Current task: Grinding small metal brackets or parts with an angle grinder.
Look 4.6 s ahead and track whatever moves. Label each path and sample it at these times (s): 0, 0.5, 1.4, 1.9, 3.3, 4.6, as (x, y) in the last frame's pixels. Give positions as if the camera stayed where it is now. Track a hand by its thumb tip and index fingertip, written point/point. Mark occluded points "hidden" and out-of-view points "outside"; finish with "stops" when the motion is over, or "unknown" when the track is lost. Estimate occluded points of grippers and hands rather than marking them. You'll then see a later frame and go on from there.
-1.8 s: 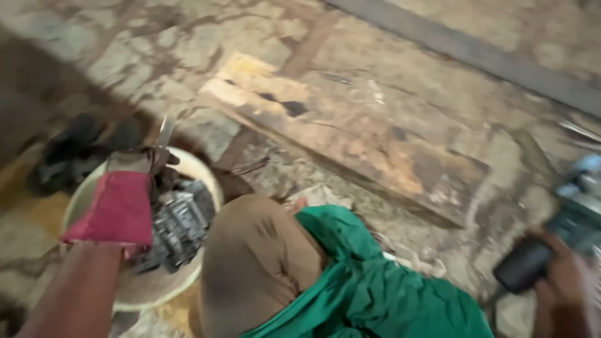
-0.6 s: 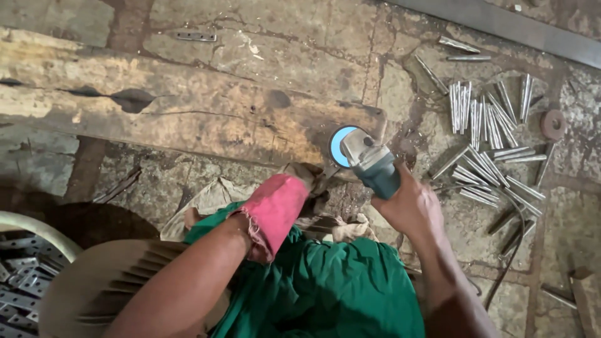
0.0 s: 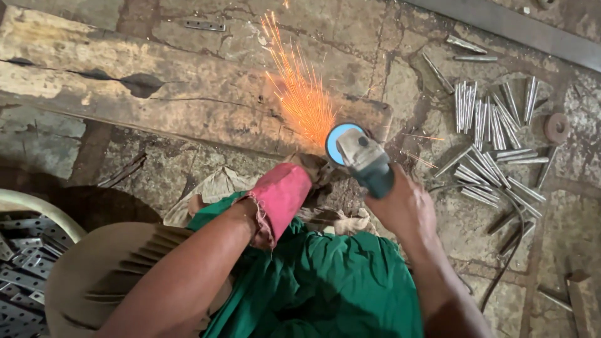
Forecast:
angle grinder with blue disc: (371, 167) (376, 163) (364, 163) (397, 160) (405, 159) (412, 157)
small flat metal bracket with holes: (325, 171) (330, 167) (322, 167) (330, 161) (325, 144) (334, 146)
left hand: (287, 211)/(305, 186) (288, 203)/(302, 183) (291, 192)/(301, 184) (300, 185)/(308, 180) (291, 163)/(292, 161) (280, 185)/(283, 192)
right hand: (370, 197)/(395, 162) (372, 197)/(398, 161) (363, 191)/(386, 160) (392, 190)/(419, 158) (398, 188)/(426, 158) (398, 186)/(424, 160)

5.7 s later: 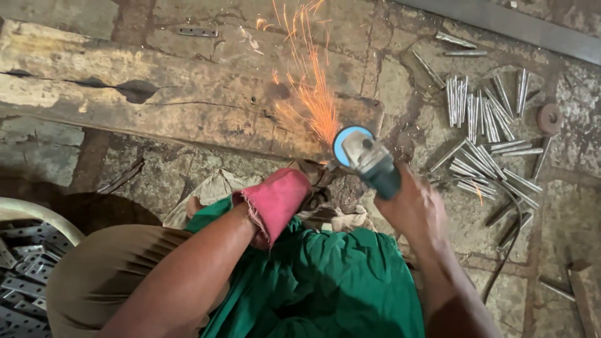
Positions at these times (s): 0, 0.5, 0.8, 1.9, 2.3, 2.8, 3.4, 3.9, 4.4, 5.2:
angle grinder with blue disc: (377, 169) (367, 170) (375, 162) (370, 162) (368, 163) (392, 156) (377, 158) (388, 152) (378, 161) (386, 152)
small flat metal bracket with holes: (328, 168) (325, 172) (329, 166) (324, 165) (322, 163) (326, 153) stops
left hand: (253, 194)/(260, 195) (278, 186)/(288, 184) (284, 188)/(296, 182) (269, 198)/(281, 182) (274, 198)/(285, 182) (296, 169)/(293, 171) (302, 167)/(295, 170) (304, 169)/(298, 171) (299, 170)/(297, 166) (296, 171)/(295, 166)
right hand: (377, 195)/(396, 161) (372, 193)/(390, 160) (372, 187)/(392, 158) (368, 196)/(394, 160) (365, 195)/(391, 159) (388, 187)/(416, 155) (372, 190)/(396, 155) (382, 185)/(407, 153) (378, 193)/(404, 154) (383, 186)/(406, 151)

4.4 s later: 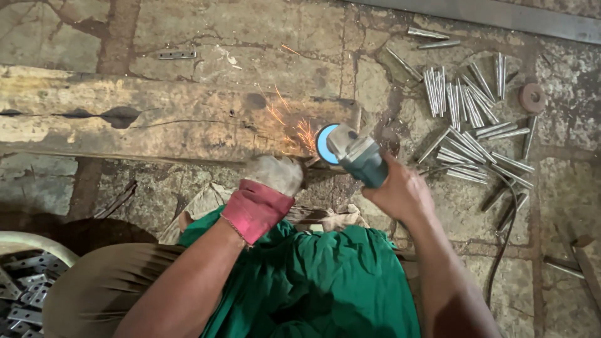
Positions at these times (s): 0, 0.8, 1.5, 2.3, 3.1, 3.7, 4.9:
angle grinder with blue disc: (362, 161) (370, 152) (369, 156) (375, 157) (351, 163) (357, 160) (356, 164)
left hand: (287, 178)/(285, 174) (284, 179)/(283, 174) (291, 177)/(289, 178) (295, 182)/(287, 186) (290, 178)/(283, 182) (281, 202)/(275, 211) (260, 208)/(260, 207)
right hand: (366, 192)/(387, 152) (370, 184)/(390, 149) (371, 189)/(391, 151) (373, 189)/(396, 154) (356, 188)/(371, 154) (359, 188)/(379, 152) (356, 192)/(372, 160)

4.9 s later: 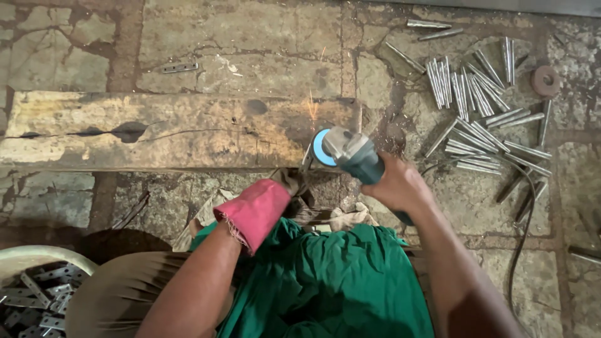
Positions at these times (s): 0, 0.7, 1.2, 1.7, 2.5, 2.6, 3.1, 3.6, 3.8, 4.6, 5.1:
angle grinder with blue disc: (361, 160) (390, 139) (415, 126) (417, 126) (404, 138) (394, 142) (363, 156) (357, 158) (349, 169) (353, 174) (343, 171)
small flat metal bracket with holes: (307, 157) (292, 142) (297, 142) (290, 157) (306, 159) (302, 161) (315, 172) (317, 171) (313, 175) stops
left hand: (267, 209)/(268, 208) (273, 199)/(272, 199) (284, 133)/(283, 121) (274, 128)/(274, 120) (277, 194)/(273, 197) (275, 195)/(272, 198) (259, 210)/(259, 211) (281, 203)/(282, 203) (281, 204)/(282, 203) (276, 223)/(283, 209) (278, 227)/(288, 210)
right hand: (362, 188)/(377, 155) (379, 168)/(402, 136) (395, 157)/(414, 139) (398, 155)/(417, 134) (389, 165)/(418, 137) (386, 170)/(411, 139) (364, 185)/(385, 144) (361, 190)/(374, 156) (359, 193)/(370, 159) (360, 197)/(373, 163) (352, 198)/(363, 166)

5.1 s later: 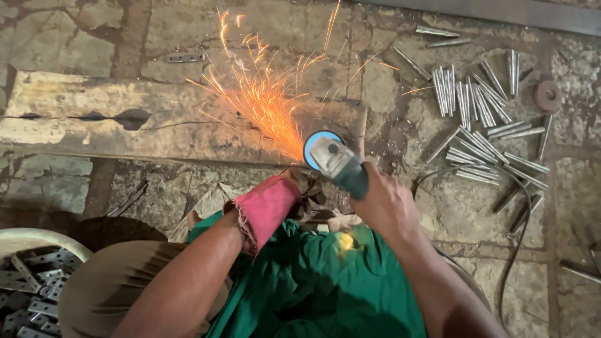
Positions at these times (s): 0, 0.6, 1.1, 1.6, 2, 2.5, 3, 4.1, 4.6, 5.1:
angle grinder with blue disc: (347, 172) (366, 162) (354, 167) (342, 168) (372, 150) (365, 160) (357, 160) (388, 150) (385, 156) (363, 162)
small flat metal bracket with holes: (314, 174) (315, 166) (310, 170) (308, 170) (313, 163) (319, 168) (317, 167) (309, 156) (311, 161) (321, 170)
left hand: (279, 224)/(290, 207) (282, 200)/(284, 199) (275, 209)/(284, 196) (286, 208)/(298, 194) (279, 204)/(284, 202) (272, 207)/(277, 200) (277, 201)/(281, 196) (297, 173)/(298, 168) (301, 188)/(307, 180) (291, 209)/(296, 208)
right hand: (354, 198)/(367, 168) (369, 190)/(392, 152) (359, 195)/(377, 157) (354, 193)/(366, 158) (373, 180)/(391, 148) (363, 191)/(382, 156) (358, 188)/(372, 156) (386, 179)/(406, 152) (383, 187)/(406, 152) (368, 190)/(380, 158)

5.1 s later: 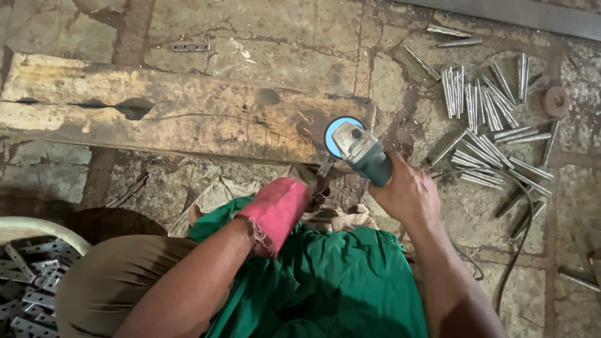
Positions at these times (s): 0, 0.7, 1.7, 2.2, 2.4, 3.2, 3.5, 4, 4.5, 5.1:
angle grinder with blue disc: (369, 160) (353, 166) (362, 154) (367, 166) (362, 158) (364, 162) (365, 156) (375, 149) (369, 161) (363, 169)
left hand: (293, 204)/(299, 203) (286, 213)/(289, 207) (287, 216)/(290, 214) (280, 214)/(285, 210) (272, 215)/(280, 208) (288, 200)/(292, 203) (289, 206)/(290, 206) (286, 200)/(289, 199) (273, 206)/(280, 198) (279, 203)/(278, 200)
right hand: (373, 188)/(386, 156) (362, 192)/(374, 155) (364, 187)/(380, 152) (368, 192)/(386, 156) (365, 189)/(382, 154) (368, 190)/(388, 153) (365, 185)/(386, 151) (373, 179)/(397, 147) (373, 190)/(391, 155) (368, 195)/(382, 163)

